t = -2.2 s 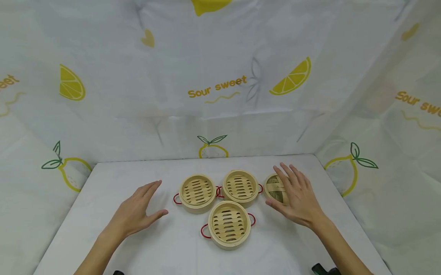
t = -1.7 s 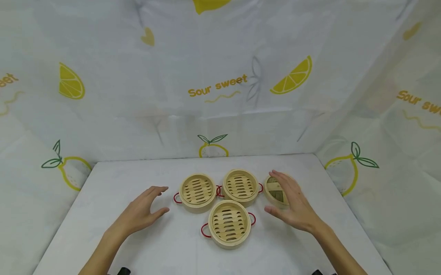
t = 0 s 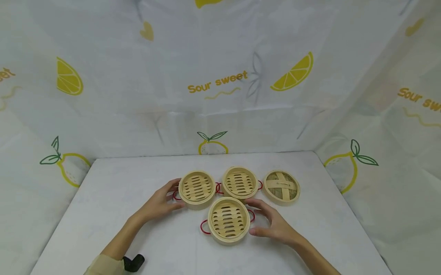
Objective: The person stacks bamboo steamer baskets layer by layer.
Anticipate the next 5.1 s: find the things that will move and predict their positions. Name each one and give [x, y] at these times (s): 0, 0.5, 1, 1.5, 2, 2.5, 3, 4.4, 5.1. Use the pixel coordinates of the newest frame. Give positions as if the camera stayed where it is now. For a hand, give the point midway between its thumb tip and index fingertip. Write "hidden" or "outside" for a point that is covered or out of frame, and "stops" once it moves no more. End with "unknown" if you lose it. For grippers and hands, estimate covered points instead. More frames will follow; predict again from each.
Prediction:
bamboo steamer basket with red handles: [229, 221] [229, 221] [229, 220] [228, 222] [228, 223] [230, 222] [229, 217] [223, 203] [221, 199]
right hand: [253, 215] [245, 221] [240, 223] [237, 223] [238, 224] [240, 222] [239, 217] [233, 205] [230, 201]

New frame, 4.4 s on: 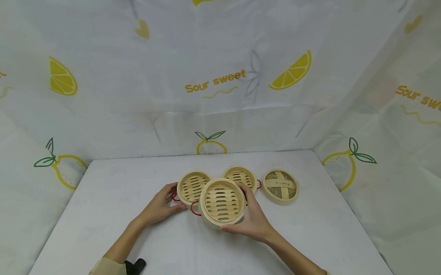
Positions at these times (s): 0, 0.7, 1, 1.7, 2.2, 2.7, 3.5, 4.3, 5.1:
bamboo steamer basket with red handles: [223, 203] [220, 200] [219, 198] [216, 191] [215, 188] [213, 186] [210, 183] [203, 182] [198, 182]
right hand: [233, 205] [229, 202] [229, 199] [226, 193] [225, 190] [223, 188] [221, 184] [213, 182] [208, 182]

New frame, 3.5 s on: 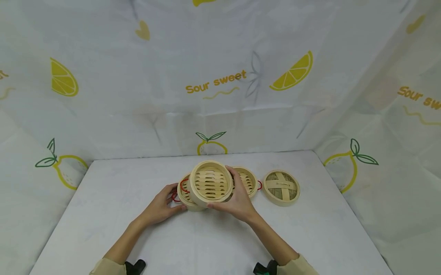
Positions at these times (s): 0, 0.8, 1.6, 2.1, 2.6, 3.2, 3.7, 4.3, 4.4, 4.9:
bamboo steamer basket with red handles: [211, 184] [203, 182] [198, 183] [196, 182] stops
right hand: [221, 185] [214, 183] [209, 183] [207, 181] stops

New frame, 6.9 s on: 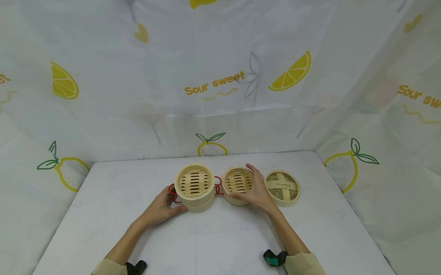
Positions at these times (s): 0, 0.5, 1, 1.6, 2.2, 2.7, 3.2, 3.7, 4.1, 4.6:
bamboo steamer basket with red handles: [239, 185] [239, 185] [239, 185] [239, 185] [241, 184] [244, 184] [247, 180] [245, 179] [243, 178] [241, 177]
right hand: [244, 179] [245, 183] [244, 184] [244, 183] [245, 182] [250, 182] [254, 179] [252, 178] [250, 177] [246, 176]

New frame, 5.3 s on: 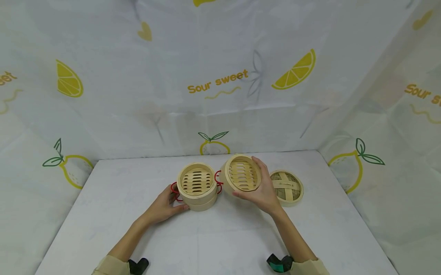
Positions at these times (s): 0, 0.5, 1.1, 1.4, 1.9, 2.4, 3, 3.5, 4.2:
bamboo steamer basket with red handles: [241, 176] [240, 174] [237, 173] [235, 173] [232, 172] [228, 172] [223, 171] [220, 170] [214, 171]
right hand: [248, 175] [247, 174] [244, 173] [242, 173] [239, 173] [234, 172] [230, 172] [227, 170] [220, 171]

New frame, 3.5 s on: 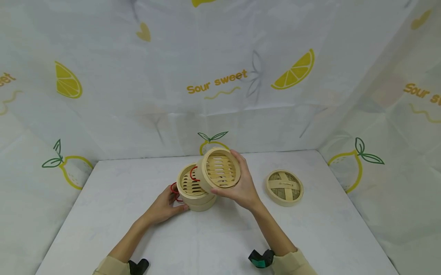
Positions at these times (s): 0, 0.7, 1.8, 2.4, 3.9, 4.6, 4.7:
bamboo steamer basket with red handles: [219, 170] [214, 171] [203, 171] [198, 172] [194, 175] stops
right hand: [226, 170] [220, 171] [210, 171] [203, 172] [199, 172] stops

